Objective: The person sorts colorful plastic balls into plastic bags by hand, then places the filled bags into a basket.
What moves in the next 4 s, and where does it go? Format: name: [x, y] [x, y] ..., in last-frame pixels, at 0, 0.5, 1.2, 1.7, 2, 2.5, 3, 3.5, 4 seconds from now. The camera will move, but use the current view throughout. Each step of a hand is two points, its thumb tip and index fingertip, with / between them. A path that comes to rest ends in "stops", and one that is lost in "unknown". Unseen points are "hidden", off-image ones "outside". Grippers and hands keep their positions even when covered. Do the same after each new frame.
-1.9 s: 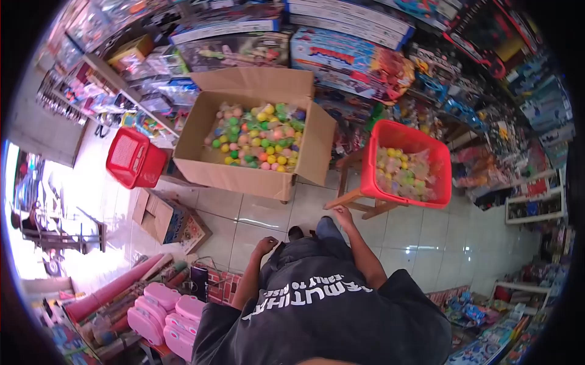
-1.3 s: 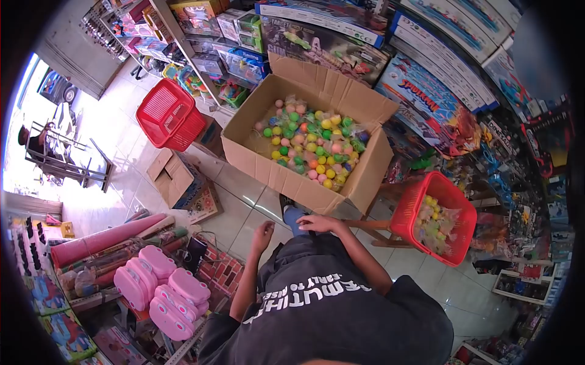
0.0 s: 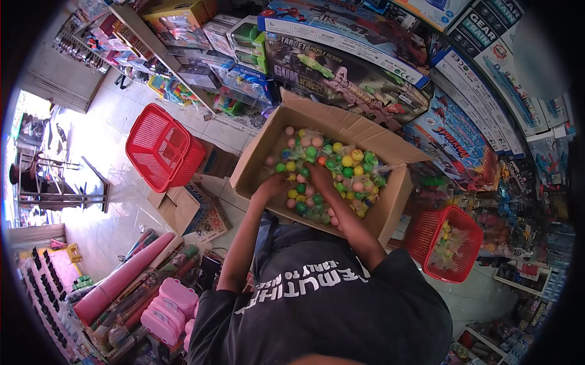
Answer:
clear bag of dark green balls: hidden [303, 180] [293, 176] [291, 171] [280, 162] [277, 162] [280, 164] [287, 165] [332, 194]
clear bag of light green and blue balls: hidden hidden hidden hidden hidden hidden [295, 171] [310, 175] [341, 204]
left hand: [291, 183]/[289, 176] [299, 193]/[300, 172] [293, 178]/[287, 165] [290, 184]/[293, 164] [272, 163]/[275, 154] [272, 158]/[272, 153] [275, 159]/[277, 155] [282, 162]/[285, 155] [334, 196]/[339, 187]
right hand: [310, 175]/[307, 164] [304, 182]/[306, 176] [299, 182]/[301, 179] [292, 171]/[299, 175] [289, 154]/[288, 154] [293, 162]/[294, 156] [299, 175]/[301, 168] [315, 184]/[324, 169] [344, 214]/[357, 197]

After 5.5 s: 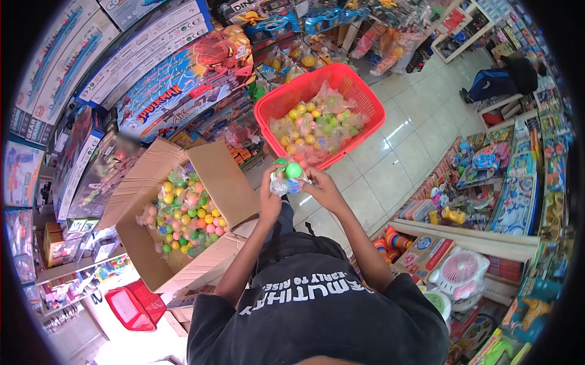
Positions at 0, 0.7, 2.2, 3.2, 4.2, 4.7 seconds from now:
clear bag of dark green balls: [278, 178] [258, 138] [284, 122] [285, 120] [281, 122] [281, 124]
clear bag of light green and blue balls: [293, 176] [291, 110] hidden hidden hidden hidden
left hand: [282, 176]/[282, 167] [256, 135]/[263, 134] [286, 122]/[286, 114] [284, 126]/[280, 119] [288, 138]/[276, 127] [318, 139]/[316, 136]
right hand: [301, 184]/[305, 183] [302, 110]/[299, 103] [303, 146]/[289, 136] [304, 147]/[290, 133] [298, 136]/[291, 127] [340, 128]/[337, 136]

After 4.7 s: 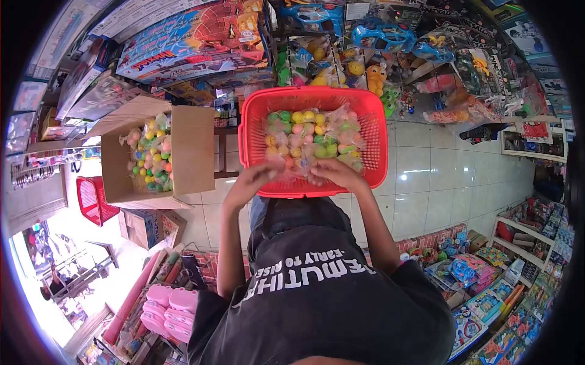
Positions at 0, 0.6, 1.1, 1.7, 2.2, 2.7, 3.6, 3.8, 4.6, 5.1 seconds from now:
clear bag of blue balls: hidden hidden [172, 123] [172, 123] [172, 123] [171, 116] [140, 158] [142, 162] [135, 150] [134, 168]
clear bag of bright green balls: hidden hidden hidden hidden hidden hidden hidden [151, 131] [139, 140] [131, 170]
left hand: [274, 174]/[280, 167] [252, 213]/[251, 211] [225, 243]/[227, 242] [202, 240]/[204, 236] [130, 198]/[129, 193] [140, 166]/[142, 160] [147, 161]/[149, 152] [138, 157]/[146, 156] [130, 152]/[133, 144] [132, 169]/[136, 162]
right hand: [314, 171]/[309, 175] [323, 204]/[324, 206] [253, 219]/[256, 215] [199, 226]/[202, 225] [145, 165]/[147, 165] [160, 138]/[165, 117] [125, 164]/[127, 160] [150, 140]/[152, 132] [134, 138]/[142, 135] [125, 160]/[131, 161]

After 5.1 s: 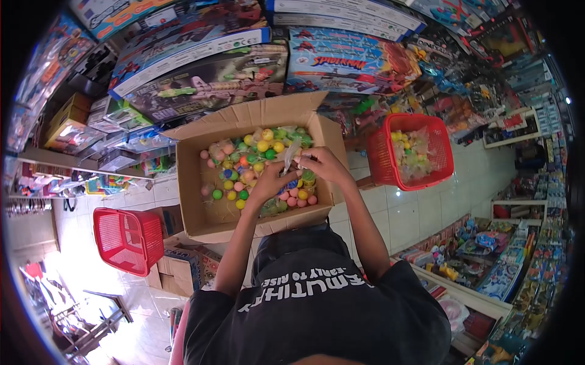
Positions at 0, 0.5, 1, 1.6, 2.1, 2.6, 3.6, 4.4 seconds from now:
clear bag of blue balls: [291, 174] [330, 186] [399, 208] [425, 206] [426, 166] [406, 146] [403, 148] [392, 153]
clear bag of bright green balls: [306, 173] [343, 190] [405, 209] [432, 202] [436, 172] [424, 162] [383, 174] [383, 173]
left hand: [298, 173]/[298, 167] [338, 188]/[336, 185] [410, 208]/[406, 207] [436, 202]/[433, 202] [435, 158]/[432, 158] [411, 134]/[408, 138] [408, 142]/[407, 136] [403, 144]/[398, 140]
right hand: [298, 160]/[299, 164] [344, 164]/[342, 173] [415, 186]/[409, 192] [434, 212]/[435, 198] [440, 175]/[441, 173] [429, 158]/[429, 160] [388, 181]/[387, 172] [394, 152]/[390, 144]

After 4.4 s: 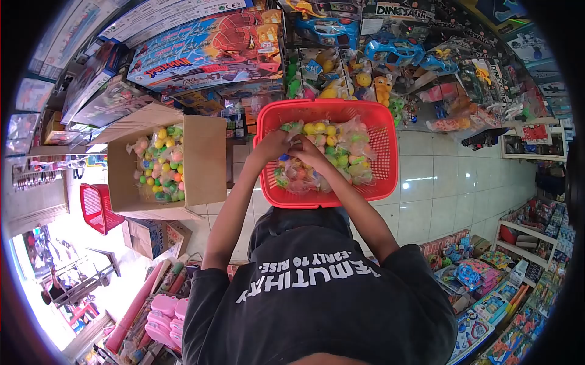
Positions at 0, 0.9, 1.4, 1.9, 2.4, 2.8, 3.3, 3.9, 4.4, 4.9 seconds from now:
left hand: [292, 143]/[291, 137] [283, 163]/[283, 158] [298, 194]/[298, 183] [288, 225]/[292, 227] [254, 249]/[255, 248] [228, 249]/[230, 248] [193, 247]/[195, 245] [128, 205]/[127, 201] [142, 177]/[142, 172] [144, 174]/[142, 164]
right hand: [287, 152]/[288, 141] [286, 166]/[287, 158] [325, 179]/[322, 170] [327, 225]/[318, 223] [307, 224]/[307, 222] [273, 229]/[275, 229] [204, 237]/[207, 235] [145, 186]/[146, 181] [159, 158]/[155, 153] [160, 157]/[157, 154]

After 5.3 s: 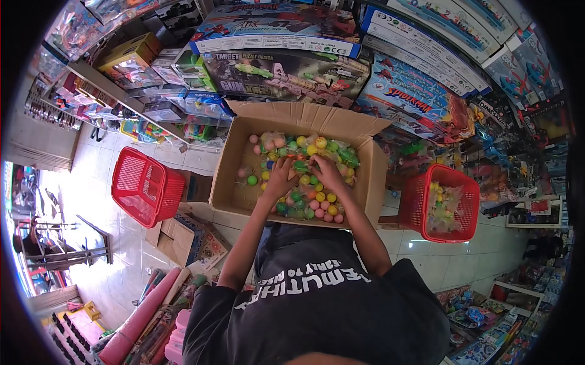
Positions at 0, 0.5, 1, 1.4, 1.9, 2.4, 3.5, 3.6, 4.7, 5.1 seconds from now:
clear bag of translucent green balls: [300, 167] [294, 175] [269, 173] [260, 174] [271, 180] [275, 179] [281, 220] [290, 223] [403, 264] [414, 236]
clear bag of yellow balls: hidden hidden hidden hidden [307, 183] [307, 187] [297, 214] [307, 220] [417, 265] [443, 250]
left hand: [298, 177]/[295, 158] [297, 178]/[295, 166] [268, 173]/[263, 173] [257, 168]/[257, 174] [270, 172]/[267, 172] [273, 175]/[273, 175] [291, 214]/[295, 201] [300, 218]/[303, 204] [415, 263]/[415, 253] [422, 226]/[421, 228]
right hand: [309, 167]/[313, 162] [295, 170]/[296, 169] [292, 161]/[291, 161] [299, 177]/[294, 163] [309, 188]/[309, 173] [309, 192]/[307, 179] [300, 210]/[301, 200] [309, 216]/[312, 209] [420, 267]/[419, 258] [446, 252]/[444, 247]

